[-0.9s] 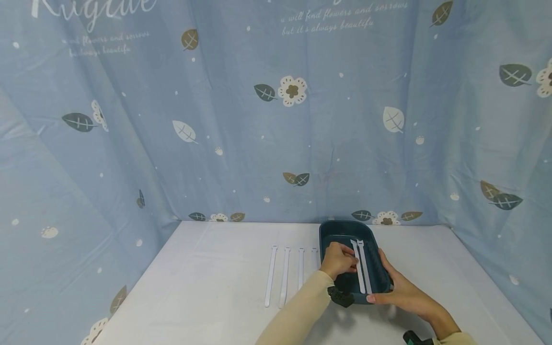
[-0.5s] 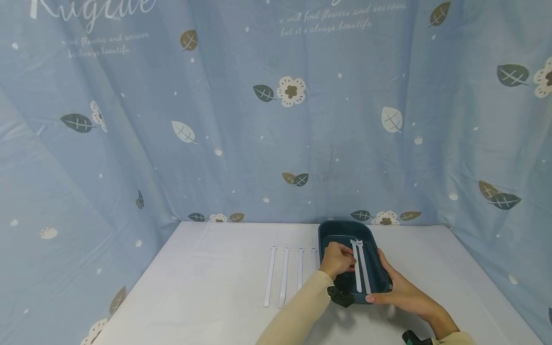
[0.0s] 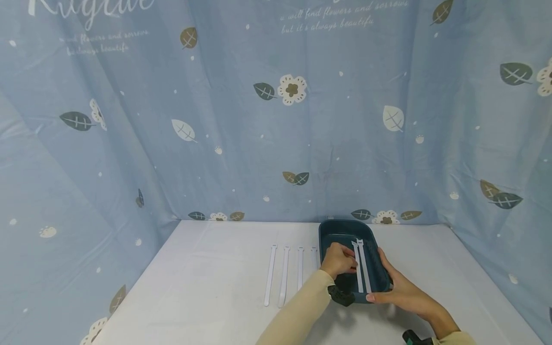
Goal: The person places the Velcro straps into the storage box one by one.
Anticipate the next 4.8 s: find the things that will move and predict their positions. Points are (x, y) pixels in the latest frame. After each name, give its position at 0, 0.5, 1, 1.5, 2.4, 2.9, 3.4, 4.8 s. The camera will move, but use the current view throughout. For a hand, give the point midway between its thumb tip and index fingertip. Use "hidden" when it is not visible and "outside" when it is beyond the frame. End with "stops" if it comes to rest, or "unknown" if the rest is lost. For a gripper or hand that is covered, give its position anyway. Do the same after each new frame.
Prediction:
left hand: (357, 264) (358, 266) (358, 266) (356, 258) (310, 235) (283, 228) (271, 228) (266, 243)

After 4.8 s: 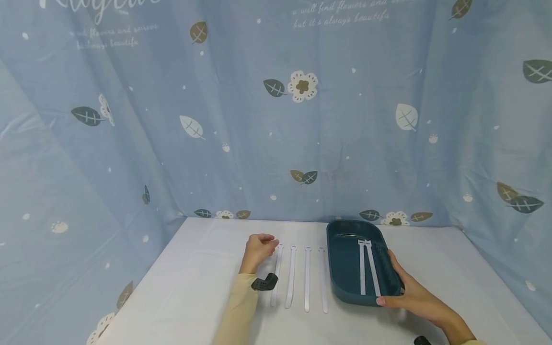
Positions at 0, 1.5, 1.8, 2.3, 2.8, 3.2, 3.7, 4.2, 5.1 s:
left hand: (274, 242) (279, 257) (278, 260) (278, 263) (282, 267) (284, 268) (283, 268) (282, 268) (279, 266)

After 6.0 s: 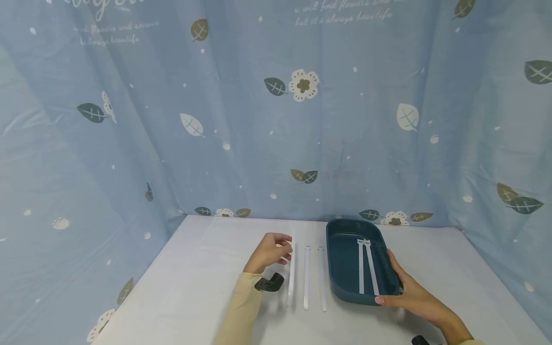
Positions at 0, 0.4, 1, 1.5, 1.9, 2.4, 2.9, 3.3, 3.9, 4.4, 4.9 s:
white Velcro strap: (292, 263) (302, 254) (323, 243) (335, 237) (342, 236) (353, 237) (361, 244) (364, 248) (365, 253) (365, 255) (365, 259)
left hand: (290, 247) (298, 242) (319, 231) (331, 226) (338, 224) (349, 227) (357, 234) (361, 239) (362, 244) (361, 247) (360, 249)

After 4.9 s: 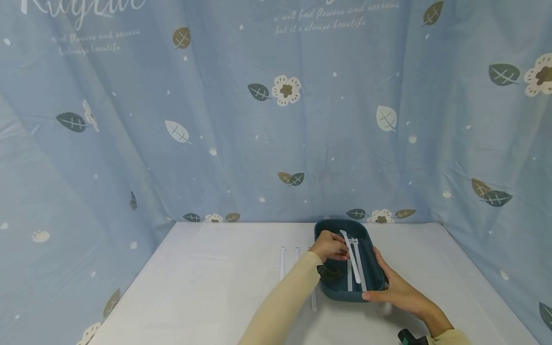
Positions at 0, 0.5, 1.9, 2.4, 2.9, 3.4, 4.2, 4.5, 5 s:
left hand: (347, 248) (347, 249) (307, 233) (288, 234) (277, 235) (274, 240) (274, 251) (276, 254) (280, 258)

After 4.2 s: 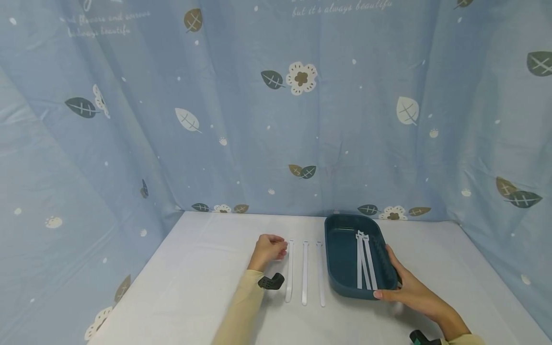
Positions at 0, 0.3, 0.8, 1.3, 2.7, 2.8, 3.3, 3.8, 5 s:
white Velcro strap: (290, 272) (290, 272) (293, 272) (300, 271) (298, 269) (298, 269) (297, 268) (301, 267) (308, 261)
left hand: (284, 245) (285, 248) (290, 252) (292, 259) (295, 262) (294, 262) (293, 262) (296, 256) (304, 249)

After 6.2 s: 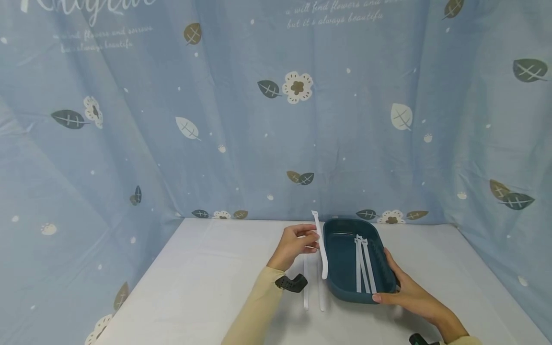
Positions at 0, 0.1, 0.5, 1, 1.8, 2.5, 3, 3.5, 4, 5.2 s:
white Velcro strap: (322, 245) (323, 243) (333, 237) (348, 238) (356, 257) (354, 257) (355, 259) (355, 261) (355, 262) (352, 270)
left hand: (318, 234) (319, 232) (329, 226) (344, 228) (352, 245) (352, 248) (352, 251) stops

